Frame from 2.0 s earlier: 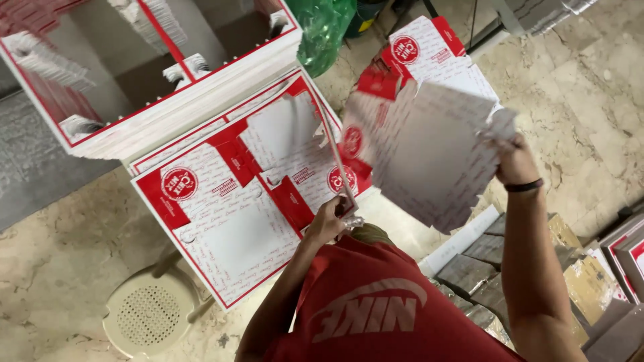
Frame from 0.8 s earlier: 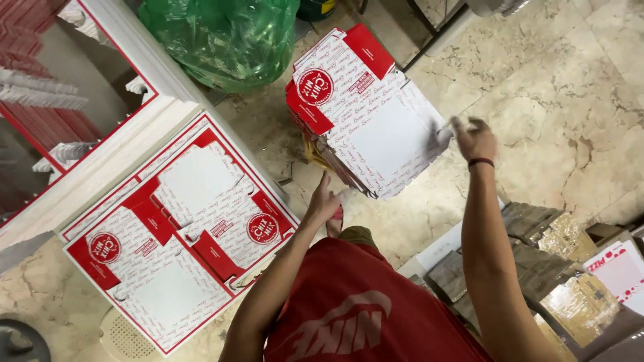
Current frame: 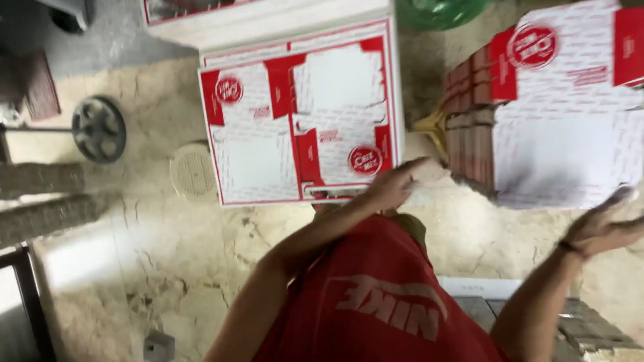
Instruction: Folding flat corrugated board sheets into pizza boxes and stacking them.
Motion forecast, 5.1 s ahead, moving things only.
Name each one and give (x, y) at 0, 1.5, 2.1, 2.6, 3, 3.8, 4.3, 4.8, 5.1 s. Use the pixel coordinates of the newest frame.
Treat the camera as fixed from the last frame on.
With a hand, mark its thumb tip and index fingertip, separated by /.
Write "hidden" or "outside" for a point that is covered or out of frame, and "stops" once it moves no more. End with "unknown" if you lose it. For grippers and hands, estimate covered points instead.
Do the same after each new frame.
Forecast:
red and white cardboard offcut frame: (294, 123) (299, 142) (293, 140) (290, 153) (288, 159) (280, 153) (281, 126) (288, 126) (287, 127)
left hand: (413, 185)/(425, 156) (285, 189)/(277, 151) (241, 189)/(265, 168) (227, 181)/(257, 173) (223, 179)/(250, 170) (229, 171)/(255, 175) (216, 150)/(203, 116) (210, 149)/(213, 124) (208, 152)/(212, 127)

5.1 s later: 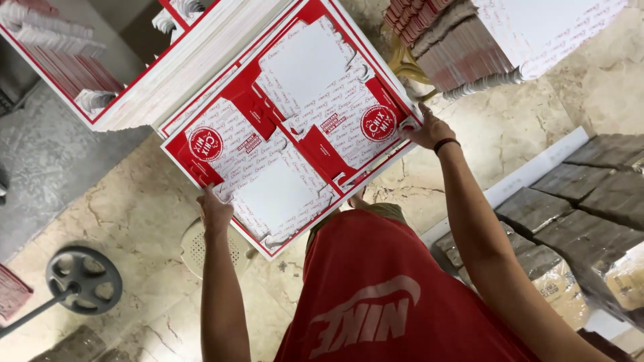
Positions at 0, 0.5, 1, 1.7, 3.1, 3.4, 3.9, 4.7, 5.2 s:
red and white cardboard offcut frame: (290, 133) (284, 132) (280, 147) (285, 135) (284, 133) (283, 133) (285, 133) (286, 137) (293, 143)
right hand: (403, 137)/(418, 105) (414, 126)/(420, 120) (453, 133)/(455, 125) (405, 130)/(425, 113) (411, 136)/(426, 120) (414, 131)/(422, 125) (415, 132)/(423, 127) (422, 131)/(422, 118) (420, 134)/(422, 125)

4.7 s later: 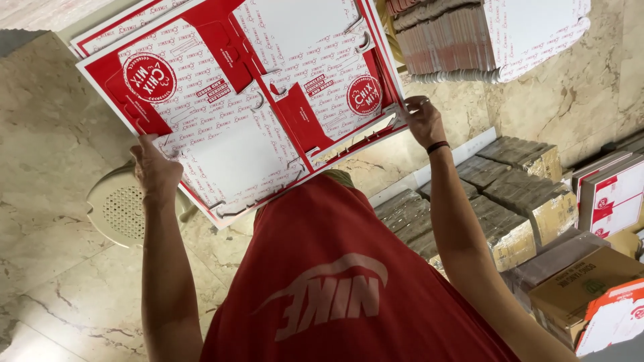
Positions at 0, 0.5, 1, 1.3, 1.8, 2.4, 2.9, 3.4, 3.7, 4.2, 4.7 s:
red and white cardboard offcut frame: (267, 93) (272, 100) (275, 103) (273, 102) (270, 98) (267, 96) (267, 93) (265, 91) (261, 87) (267, 86) (268, 94)
left hand: (170, 171)/(156, 139) (171, 171)/(153, 134) (170, 172)/(158, 133) (168, 174)/(158, 138) (169, 173)/(158, 136) (169, 170)/(154, 134) (165, 169)/(159, 134) (160, 171)/(156, 134) (161, 171)/(155, 135) (163, 159)/(156, 136) (166, 152)/(147, 132)
right hand: (403, 113)/(406, 100) (395, 116)/(400, 106) (400, 111)/(403, 105) (410, 111)/(410, 105) (392, 114)/(389, 104) (372, 60)/(362, 24) (383, 52)/(361, 21) (406, 94)/(422, 98) (384, 93)/(406, 70) (374, 40)/(362, 18) (367, 43)/(357, 15)

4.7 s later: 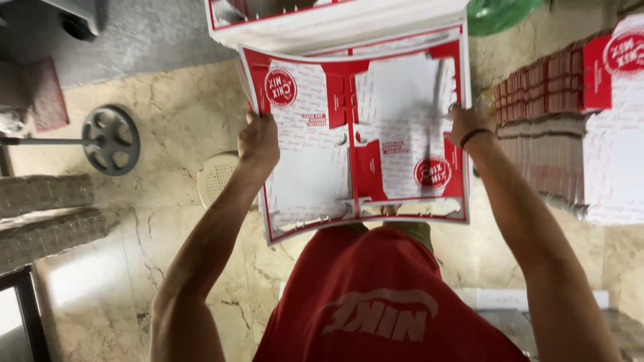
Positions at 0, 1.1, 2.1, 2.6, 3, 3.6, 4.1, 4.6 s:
red and white cardboard offcut frame: (352, 139) (402, 116) outside outside outside outside outside outside
left hand: (264, 145)/(261, 128) (276, 137)/(278, 114) outside outside outside outside outside outside
right hand: (454, 134)/(454, 111) (542, 131)/(533, 103) outside outside outside outside outside outside

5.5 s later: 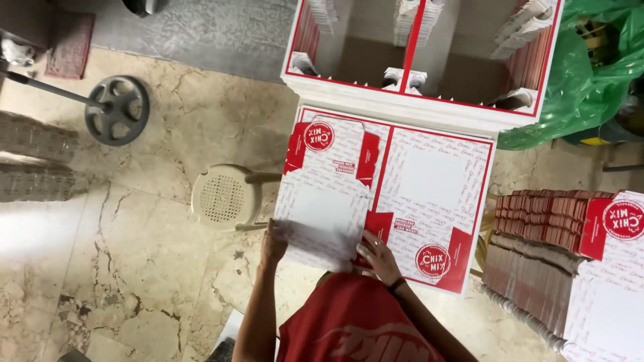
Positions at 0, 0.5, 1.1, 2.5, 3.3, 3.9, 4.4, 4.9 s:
red and white die-cut box blank: (325, 191) (326, 210) (324, 205) (627, 273) (621, 280) (619, 273) stops
printed two-box cardboard sheets: (382, 196) (382, 196) (382, 196) (382, 196) (382, 196) (382, 196) (367, 186) (366, 192)
left hand: (290, 235)/(274, 215) (281, 257)/(276, 246) (277, 245)/(282, 230) (556, 310)/(555, 277) (590, 208)/(580, 196) (561, 217)/(556, 184) (269, 209)/(266, 204) (270, 221)/(262, 205)
right hand: (359, 243)/(367, 231) (357, 242)/(363, 242) (358, 249)/(371, 239) outside outside outside (453, 269)/(457, 267) (442, 276)/(454, 276)

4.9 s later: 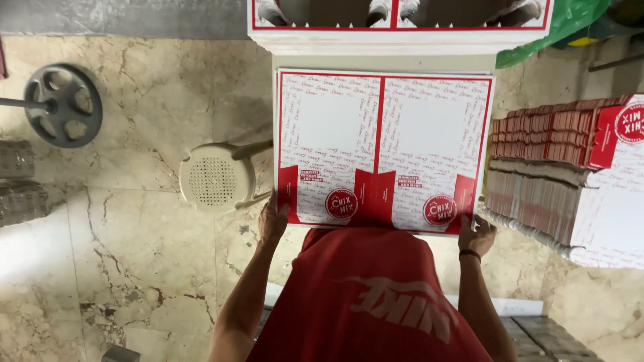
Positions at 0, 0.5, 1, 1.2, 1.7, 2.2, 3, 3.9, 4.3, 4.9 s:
printed two-box cardboard sheets: (378, 153) (376, 141) (379, 144) (380, 145) (376, 146) (377, 148) (366, 156) (375, 158) (372, 154) (374, 148)
left hand: (288, 205)/(274, 190) (295, 203)/(280, 186) (292, 197)/(278, 181) (292, 198)/(277, 182) (292, 199)/(278, 185) (289, 200)/(276, 185) (270, 212)/(262, 199) (430, 192)/(455, 155) (447, 161)/(462, 135) (446, 170)/(462, 131)
right hand: (465, 217)/(475, 214) (468, 209)/(478, 214) (471, 211)/(469, 211) (464, 210)/(464, 209) (454, 205)/(467, 205) (464, 211)/(483, 207) (449, 223)/(445, 229) (445, 219)/(453, 232) (473, 167)/(461, 184) (469, 171)/(460, 186)

